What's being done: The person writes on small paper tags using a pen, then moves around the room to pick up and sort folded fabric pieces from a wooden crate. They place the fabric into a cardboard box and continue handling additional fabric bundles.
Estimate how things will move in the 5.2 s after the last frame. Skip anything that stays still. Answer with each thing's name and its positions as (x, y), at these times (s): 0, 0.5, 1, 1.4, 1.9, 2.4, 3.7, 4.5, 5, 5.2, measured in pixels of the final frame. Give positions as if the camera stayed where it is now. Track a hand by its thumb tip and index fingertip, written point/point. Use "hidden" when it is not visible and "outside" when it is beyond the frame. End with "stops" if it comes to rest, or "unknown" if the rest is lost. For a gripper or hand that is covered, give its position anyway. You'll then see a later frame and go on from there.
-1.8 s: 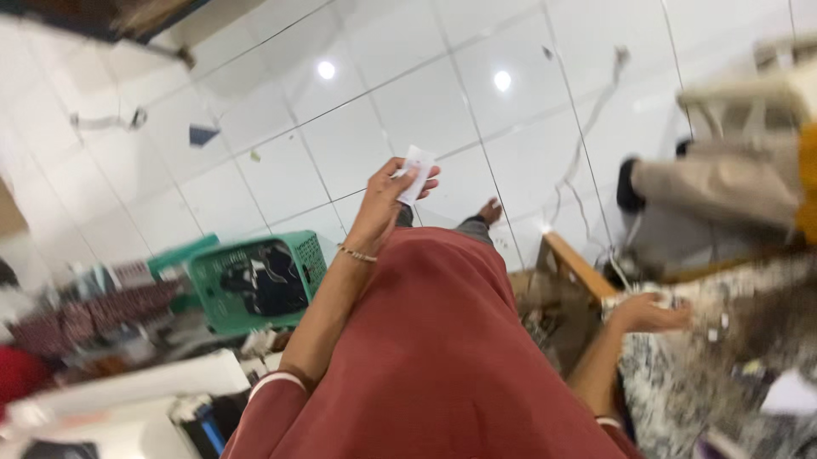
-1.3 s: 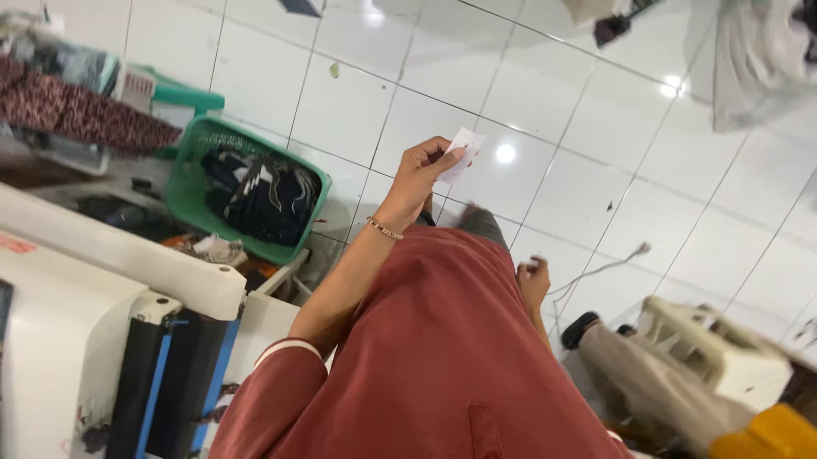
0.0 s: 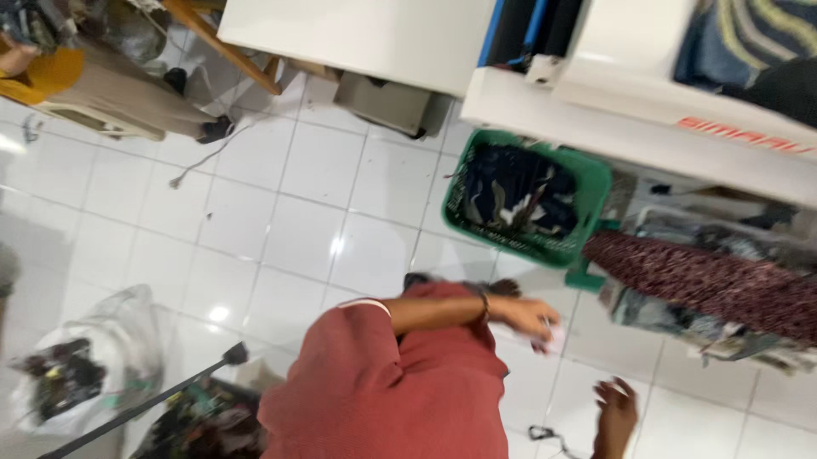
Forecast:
small white paper tag: (554, 337) (502, 327) (347, 305) (250, 299) (227, 283) (221, 212) hidden hidden hidden hidden
navy fabric bundle with green bow: hidden hidden hidden (29, 89) (54, 87) (229, 135) outside outside outside outside
left hand: (548, 335)/(551, 334) (506, 329)/(509, 326) (345, 305)/(348, 296) (246, 298)/(252, 293) (225, 285)/(233, 282) (217, 205)/(224, 216) outside outside outside outside
right hand: (612, 378)/(615, 370) (543, 373)/(538, 372) (161, 147)/(169, 120) (44, 123)/(51, 72) (52, 105)/(67, 78) (252, 166)/(263, 142) outside outside outside outside

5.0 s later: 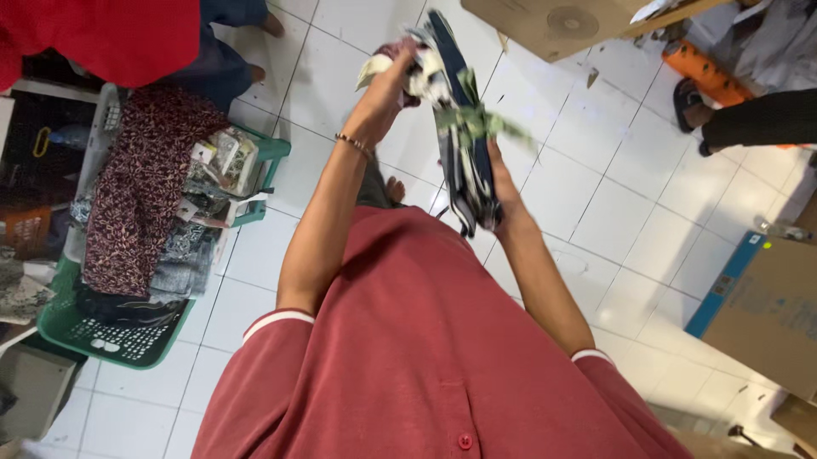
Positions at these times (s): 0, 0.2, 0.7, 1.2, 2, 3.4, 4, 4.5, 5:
navy fabric bundle with green bow: (460, 121) (464, 53) outside outside outside outside outside outside hidden
left hand: (409, 50)/(430, 61) outside outside outside outside outside outside outside outside
right hand: (494, 134)/(450, 149) (508, 54)/(480, 69) outside outside outside unknown

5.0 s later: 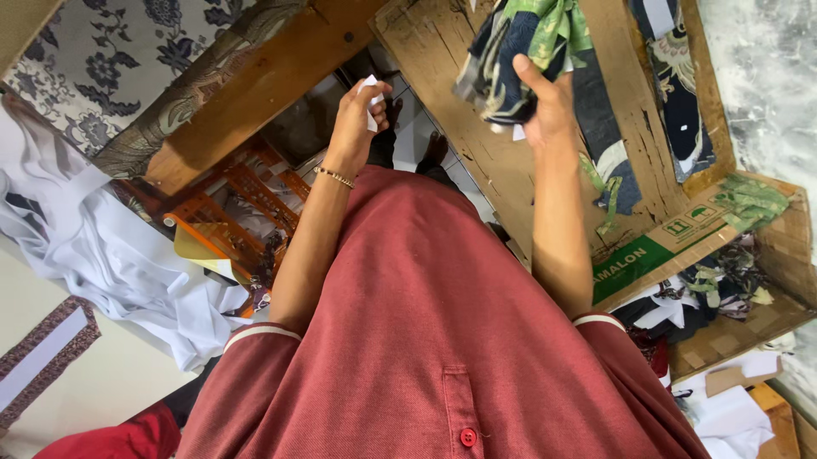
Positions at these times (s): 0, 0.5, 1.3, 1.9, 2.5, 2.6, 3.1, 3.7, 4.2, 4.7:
small white paper tag: (373, 102) (363, 95) (450, 142) (509, 178) (511, 170) (514, 166) stops
navy fabric bundle with green bow: (526, 45) (470, 41) (459, 47) (462, 55) (430, 32) (429, 27) (438, 33) (449, 17) (454, 8) outside
left hand: (378, 85)/(386, 92) (369, 82)/(380, 83) (454, 125)/(450, 130) (491, 76)/(470, 27) (433, 18)/(434, 4) (431, 14)/outside (437, 21)/outside (438, 3)/outside outside (497, 52)/outside
right hand: (517, 68)/(534, 34) (466, 96)/(481, 84) (469, 134)/(465, 137) (516, 190)/(518, 189) (519, 180)/(524, 178) (520, 179)/(542, 179) (439, 63)/(473, 39) (459, 43)/(479, 35) (462, 48)/(478, 40) (482, 16)/(525, 6)

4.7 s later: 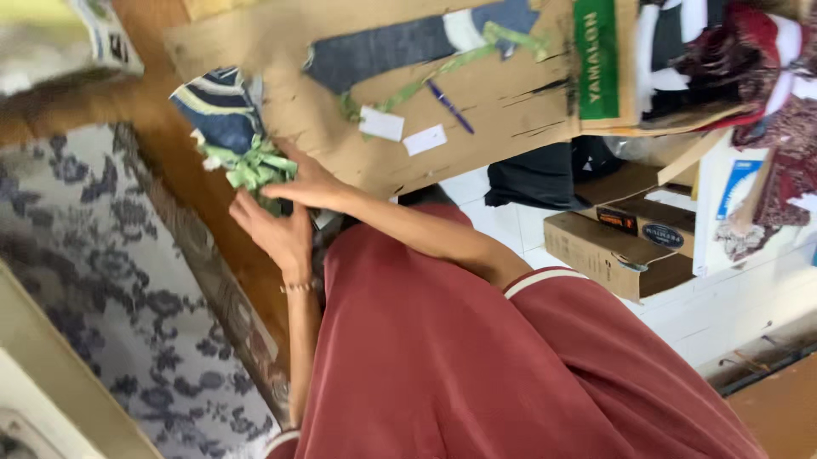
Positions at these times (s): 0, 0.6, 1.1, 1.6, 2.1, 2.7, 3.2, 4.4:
navy fabric bundle with green bow: (243, 147) (423, 177) (655, 109) (778, 64) outside outside outside hidden
left hand: (297, 190)/(243, 180) (349, 167)/(355, 125) (624, 77)/(613, 56) (729, 24)/outside outside outside (672, 34)/(669, 22) (433, 149)/(415, 160)
right hand: (267, 191)/(272, 135) (466, 208)/(426, 156) (689, 152)/(636, 142) outside/(763, 90) (806, 92)/(761, 70) outside outside (519, 125)/(513, 111)

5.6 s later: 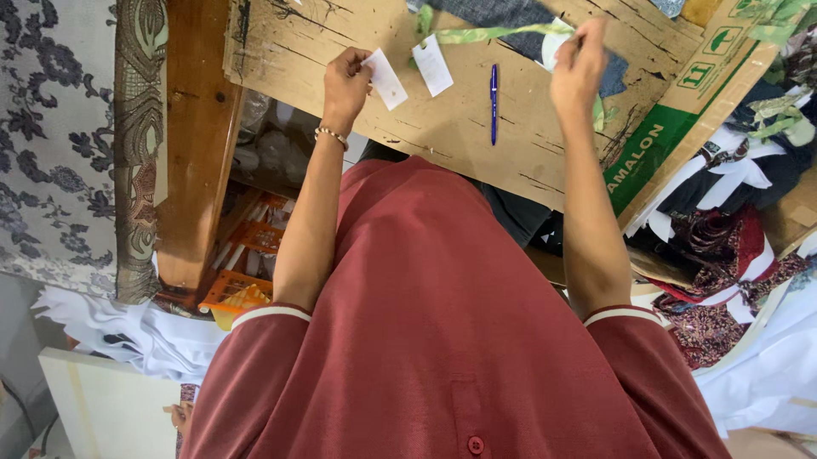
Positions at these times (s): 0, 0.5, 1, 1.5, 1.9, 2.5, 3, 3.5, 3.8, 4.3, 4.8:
small white paper tag: (384, 79) (379, 67) (380, 48) stops
green fabric strip with attached tag: (523, 31) (576, 32) (639, 67) (623, 127) (600, 112) (576, 9) outside outside outside outside (578, 30)
stack of long navy patterned fabric pieces: (741, 2) (741, 2) (741, 2) (741, 2) (741, 2) (741, 2) (741, 2) outside outside outside outside
left hand: (369, 68)/(372, 60) (356, 54)/(366, 45) (358, 44)/(363, 33) (558, 141)/(578, 62) (490, 29)/(481, 43) outside (532, 50)/(545, 1) (534, 23)/outside (540, 6)/outside (535, 16)/outside (543, 41)/(521, 47)
right hand: (573, 40)/(577, 38) (643, 35)/(647, 33) (726, 95)/(738, 84) (654, 167)/(664, 130) (741, 200)/(738, 205) (692, 93)/(699, 93) outside outside outside (537, 88)/(556, 73) (555, 92)/(560, 74)

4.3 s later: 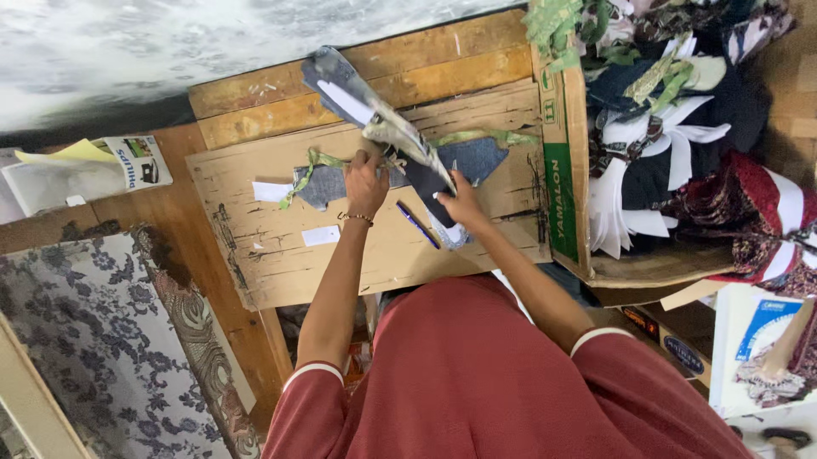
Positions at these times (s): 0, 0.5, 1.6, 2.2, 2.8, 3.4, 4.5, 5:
green fabric strip with attached tag: (389, 150) (407, 169) (437, 156) (400, 210) (417, 177) (421, 173) (440, 174) (438, 154)
stack of long navy patterned fabric pieces: (389, 138) (401, 141) (415, 136) stops
left hand: (385, 171)/(381, 158) (404, 178)/(398, 186) (412, 178)/(408, 183) (426, 172)/(435, 165) (423, 159)/(433, 169) (429, 161)/(433, 172) (423, 193)/(426, 195) (414, 148)/(422, 156)
right hand: (437, 195)/(448, 174) (447, 193)/(448, 175) (484, 136)/(483, 129) (409, 173)/(409, 164) (393, 130)/(398, 129) (409, 157)/(398, 132) (425, 129)/(429, 128) (454, 147)/(461, 144)

